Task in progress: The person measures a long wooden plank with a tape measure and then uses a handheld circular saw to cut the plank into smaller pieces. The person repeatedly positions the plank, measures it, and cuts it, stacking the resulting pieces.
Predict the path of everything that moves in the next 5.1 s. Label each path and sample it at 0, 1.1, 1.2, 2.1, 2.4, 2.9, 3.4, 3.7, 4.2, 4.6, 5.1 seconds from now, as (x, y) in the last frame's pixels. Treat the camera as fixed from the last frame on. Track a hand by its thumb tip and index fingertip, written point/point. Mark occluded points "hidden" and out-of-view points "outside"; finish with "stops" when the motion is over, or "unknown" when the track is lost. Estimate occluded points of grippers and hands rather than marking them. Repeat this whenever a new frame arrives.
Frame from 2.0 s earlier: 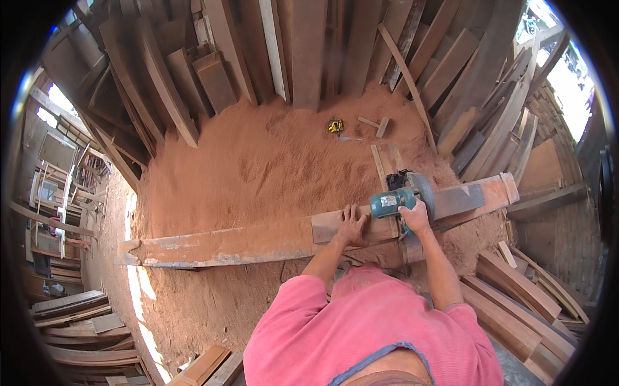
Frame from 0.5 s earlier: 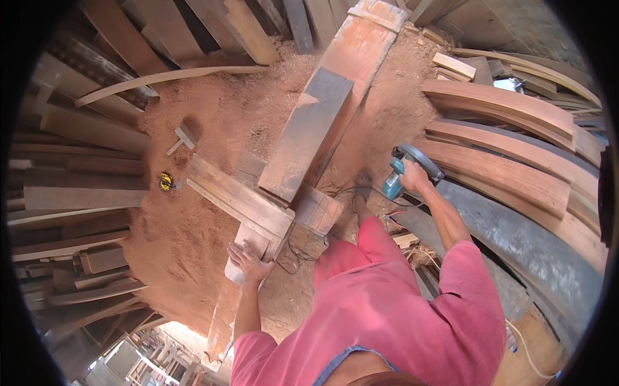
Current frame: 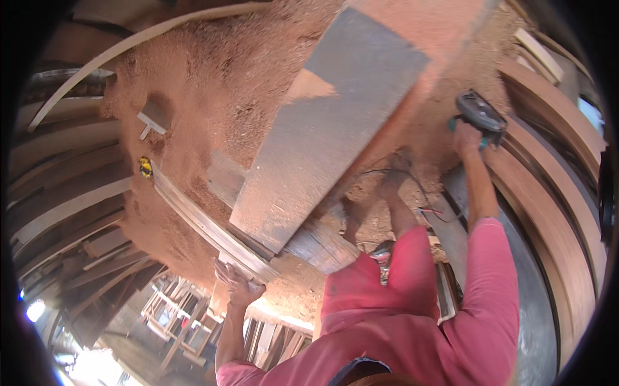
teal handheld circular saw: (479, 118) (423, 146) (423, 146) (423, 146) (423, 146) (423, 146) (423, 146) (423, 146) (423, 146) (423, 146) hidden
T-shaped wooden saw guide: (211, 229) (211, 229) (211, 229) (215, 282) (224, 280) (213, 275) stops
thick wooden block with pink end: (242, 272) (242, 272) (242, 272) (242, 272) (242, 272) (242, 272) (242, 272) (242, 272) (249, 280) (219, 289) (191, 288)
left hand: (265, 283)/(229, 265) (273, 270)/(241, 240) (277, 267)/(249, 235) (247, 283)/(251, 278) (272, 282)/(271, 279) (252, 286)/(252, 286) (256, 266)/(221, 254) (274, 252)/(237, 226) (245, 291)/(243, 246) (211, 295)/(227, 266) (198, 300)/(192, 269)
right hand: (461, 133)/(460, 128) (410, 200)/(410, 198) (415, 211)/(413, 211) (238, 272)/(237, 259) (249, 262)/(250, 249) (334, 256)/(336, 254) (326, 230)/(328, 221) (334, 216)/(337, 205) (300, 253)/(309, 229) (203, 260)/(206, 241) (164, 273)/(167, 248)

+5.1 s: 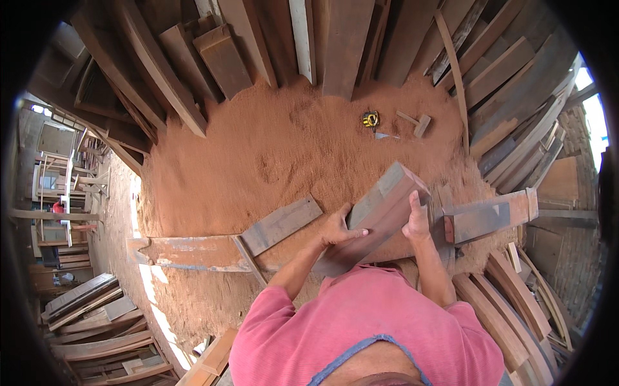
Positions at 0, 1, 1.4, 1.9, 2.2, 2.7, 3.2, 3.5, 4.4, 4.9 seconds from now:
thick wooden block with pink end: (372, 219) (297, 118) (272, 152) (260, 179) (264, 181) (281, 162) (293, 125) (327, 96) (373, 135) (393, 47)
long wide gray-brown timber plank: (345, 46) (345, 46) (345, 46) (313, 11) (295, 12) (296, 19) (292, 7) stops
left hand: (367, 234)/(357, 207) (297, 145)/(275, 130) (282, 167)/(269, 157) (268, 187)/(264, 185) (272, 190)/(266, 185) (286, 177)/(276, 167) (297, 152)/(274, 134) (317, 133)/(300, 107) (262, 20)/(268, 18) (270, 32)/(277, 26)
right hand: (413, 193)/(407, 182) outside outside outside outside (304, 3)/outside (301, 135)/(296, 100) (327, 102)/(336, 76) (380, 149)/(375, 135) (395, 55)/(409, 44)

